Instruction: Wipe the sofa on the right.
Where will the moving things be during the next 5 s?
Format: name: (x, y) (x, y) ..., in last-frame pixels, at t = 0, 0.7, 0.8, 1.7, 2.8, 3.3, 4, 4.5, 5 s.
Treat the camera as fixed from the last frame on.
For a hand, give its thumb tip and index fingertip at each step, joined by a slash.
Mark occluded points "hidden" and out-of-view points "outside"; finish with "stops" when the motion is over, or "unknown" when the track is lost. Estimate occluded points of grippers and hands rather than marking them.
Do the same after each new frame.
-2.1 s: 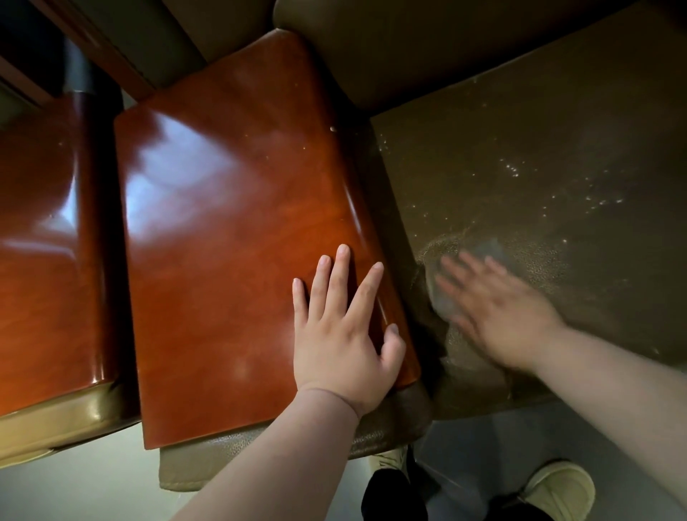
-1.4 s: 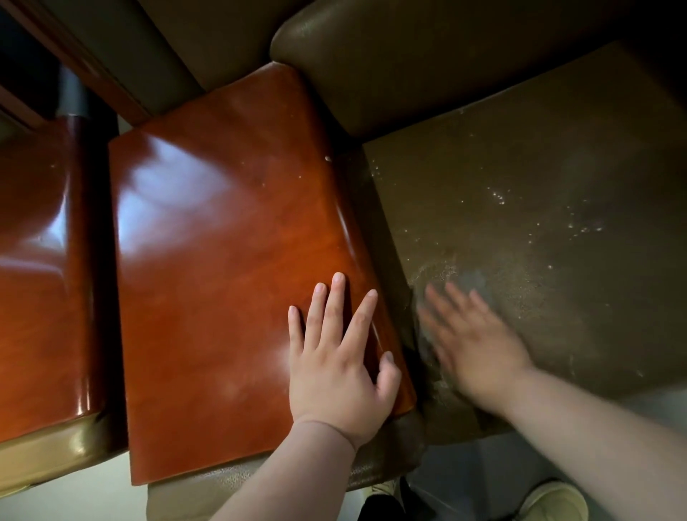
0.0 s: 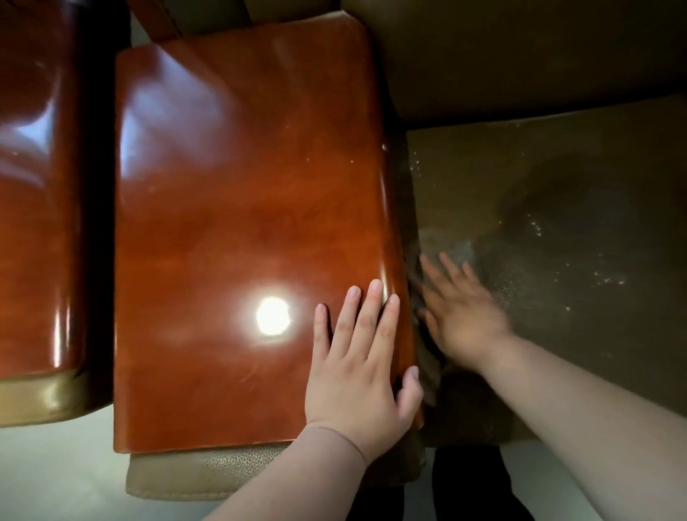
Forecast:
small grey cleaning cloth: (445, 269) (432, 245) (444, 172) (411, 149) (460, 182) (490, 238) (542, 259) (568, 308) (604, 364)
left hand: (407, 366)/(385, 298) (356, 175)/(317, 133) (355, 176)/(316, 135) (351, 180)/(314, 138) (355, 177)/(316, 136) (356, 181)/(321, 138) (432, 280)/(413, 262) (436, 278)/(418, 261) (439, 279)/(419, 258)
right hand: (422, 307)/(413, 272) (429, 279)/(410, 251) (425, 198)/(423, 165) (405, 176)/(399, 150) (434, 210)/(436, 176) (474, 269)/(468, 235) (531, 287)/(525, 252) (541, 325)/(551, 286) (571, 376)/(590, 339)

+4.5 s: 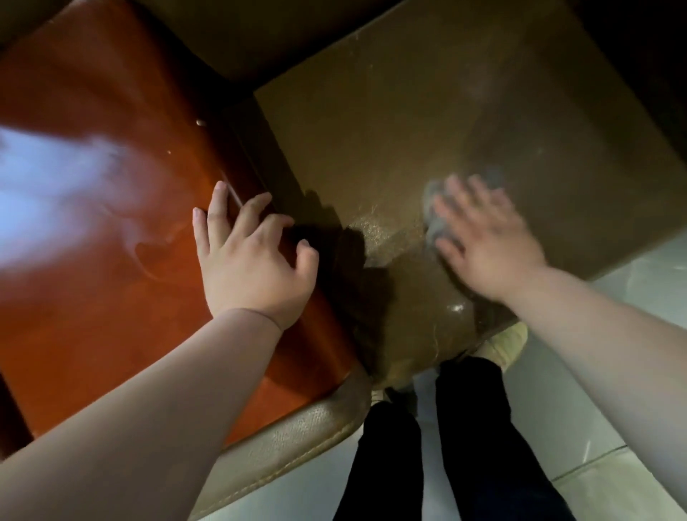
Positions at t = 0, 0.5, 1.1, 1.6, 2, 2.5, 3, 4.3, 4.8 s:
small grey cleaning cloth: (457, 204) (510, 242) (546, 264) (579, 241) (658, 183) (649, 153) (584, 135) (569, 44) (549, 38)
left hand: (304, 233)/(292, 222) (307, 233)/(291, 218) (313, 242)/(291, 232) (458, 270)/(429, 220) (441, 246)/(415, 203) (457, 181)/(415, 151) (455, 185)/(415, 153) (395, 141)/(361, 114) (391, 148)/(353, 119)
right hand: (438, 231)/(439, 188) (483, 266)/(494, 224) (508, 280)/(532, 238) (536, 258)/(558, 216) (632, 191)/(654, 157) (621, 173)/(638, 133) (554, 166)/(558, 123) (546, 59)/(559, 28) (521, 63)/(536, 25)

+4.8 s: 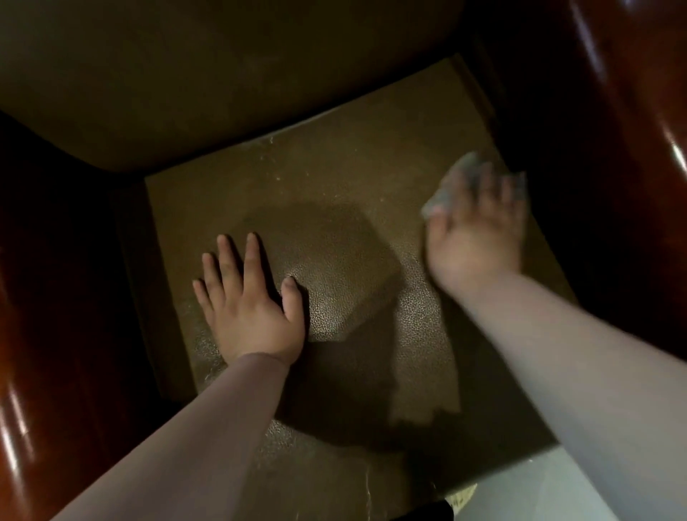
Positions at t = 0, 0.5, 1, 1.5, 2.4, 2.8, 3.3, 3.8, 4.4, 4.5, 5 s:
small grey cleaning cloth: (470, 191) (441, 165) (397, 139) (357, 156) (296, 144) (347, 118) (253, 159) (251, 161) (193, 192) (198, 187) (267, 175)
left hand: (283, 279)/(246, 237) (283, 281)/(244, 239) (266, 221)/(215, 199) (266, 225)/(217, 201) (197, 226)/(157, 201) (198, 228)/(157, 203) (202, 229)/(160, 204) (193, 229)/(158, 205) (177, 241)/(152, 214) (179, 268)/(150, 241) (188, 300)/(155, 275)
right hand: (437, 213)/(461, 171) (407, 187)/(427, 146) (364, 170)/(369, 124) (341, 199)/(324, 159) (260, 171)/(275, 136) (301, 128)/(343, 110) (218, 183)/(232, 144) (231, 198)/(222, 155) (199, 210)/(172, 187) (204, 200)/(182, 171) (261, 205)/(262, 169)

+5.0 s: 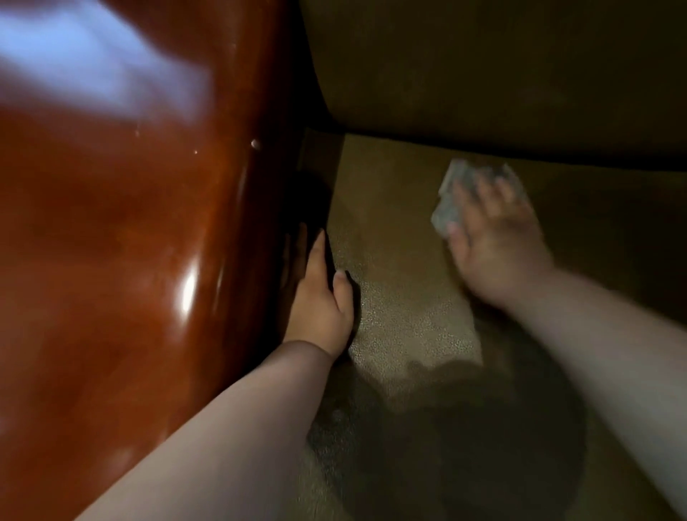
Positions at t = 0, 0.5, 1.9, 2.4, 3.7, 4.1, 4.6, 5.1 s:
small grey cleaning cloth: (470, 193) (485, 208) hidden hidden hidden hidden hidden hidden
right hand: (454, 218)/(461, 183) (455, 243)/(466, 205) unknown

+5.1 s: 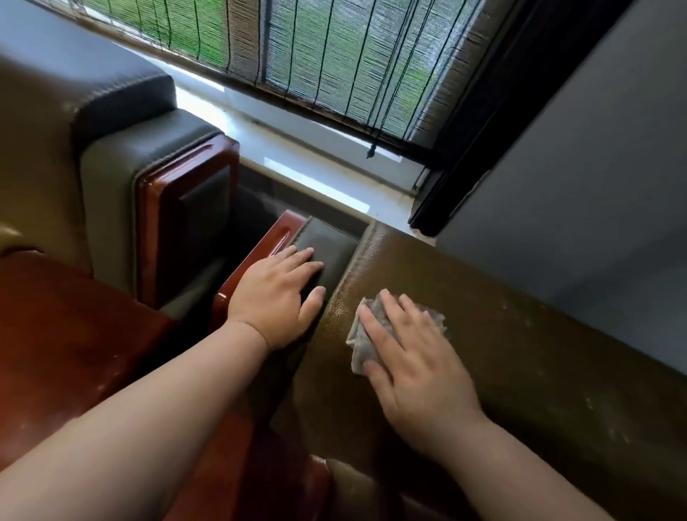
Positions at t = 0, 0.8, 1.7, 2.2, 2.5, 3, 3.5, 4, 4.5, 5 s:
small grey cleaning cloth: (386, 331) (508, 334) (515, 319) (473, 365) (616, 411) outside (647, 401) (579, 354) (637, 410) outside
left hand: (322, 286)/(317, 264) (441, 303)/(433, 263) (424, 305)/(414, 275) (428, 306)/(417, 275) (439, 305)/(421, 280) (559, 363)/(541, 329) (560, 369)/(545, 331) (554, 367)/(538, 331) (556, 364)/(539, 332) (598, 389)/(556, 344)
right hand: (364, 352)/(363, 301) (491, 337)/(500, 306) (500, 308)/(503, 285) (457, 376)/(460, 333) (613, 410)/(613, 378) outside (639, 394)/(636, 367) (579, 356)/(563, 325) (641, 423)/(622, 379) outside

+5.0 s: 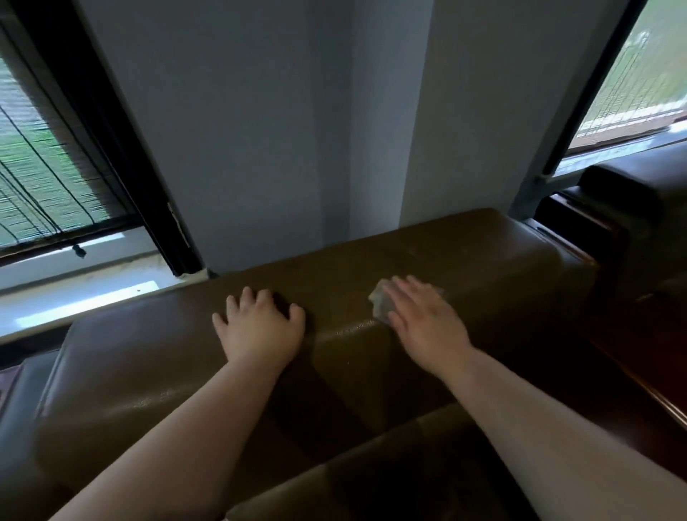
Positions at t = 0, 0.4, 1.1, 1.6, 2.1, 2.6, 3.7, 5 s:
small grey cleaning cloth: (393, 300) (438, 290) (435, 260) (377, 262) (417, 273) (490, 268) (467, 230) (499, 334)
left hand: (293, 303)/(270, 292) (377, 292)/(359, 273) (375, 294)/(355, 275) (374, 295)/(353, 279) (375, 297)/(355, 279) (411, 274)/(382, 262) (451, 271)/(426, 249) (475, 311)/(484, 272)
right hand: (391, 314)/(388, 285) (438, 301)/(430, 276) (427, 263)/(424, 251) (370, 272)/(358, 254) (417, 286)/(408, 269) (489, 274)/(485, 251) (463, 231)/(459, 217) (480, 338)/(502, 329)

